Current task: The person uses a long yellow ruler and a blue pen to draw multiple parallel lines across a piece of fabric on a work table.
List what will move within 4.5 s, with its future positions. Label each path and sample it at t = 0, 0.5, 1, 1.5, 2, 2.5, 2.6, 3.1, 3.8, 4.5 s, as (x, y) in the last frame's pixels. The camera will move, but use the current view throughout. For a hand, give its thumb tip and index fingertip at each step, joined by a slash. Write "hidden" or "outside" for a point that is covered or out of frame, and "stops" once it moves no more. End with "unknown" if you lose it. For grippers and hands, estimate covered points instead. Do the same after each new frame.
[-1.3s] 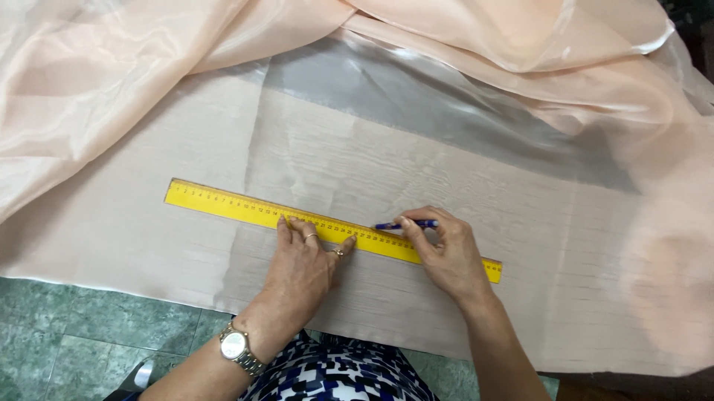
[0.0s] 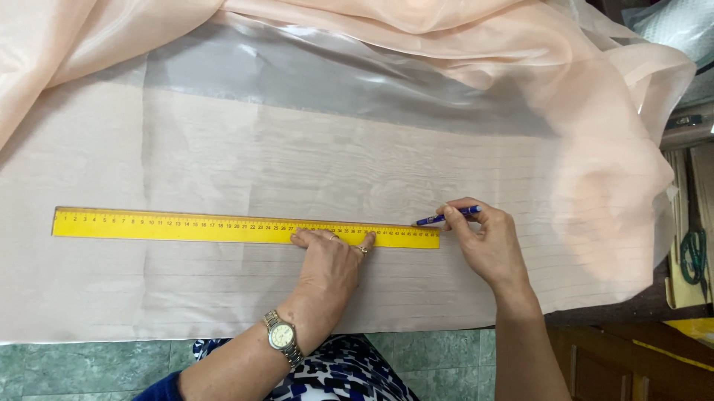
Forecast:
long yellow ruler: (248, 229) (248, 227) (248, 229) (267, 233) (263, 231) (254, 228) (253, 223) (256, 219) (259, 219) (281, 221)
blue pen: (447, 216) (448, 215) (492, 246) (472, 274) (473, 276) (475, 272) (477, 268) stops
left hand: (345, 265)/(363, 241) (378, 292)/(367, 246) (366, 276)/(369, 239) (74, 228)/(61, 230) (65, 230)/(57, 229) (60, 216)/(50, 224) (59, 211)/(50, 219) (66, 204)/(57, 213) (68, 207)/(58, 215) (67, 210)/(66, 221)
right hand: (444, 209)/(435, 212) (451, 210)/(440, 211) (492, 214)/(473, 229) (466, 237)/(450, 239) (466, 238)/(451, 242) (472, 234)/(455, 237) (473, 231)/(457, 234) (470, 227)/(454, 230) (469, 227)/(451, 230) (469, 220)/(449, 232)

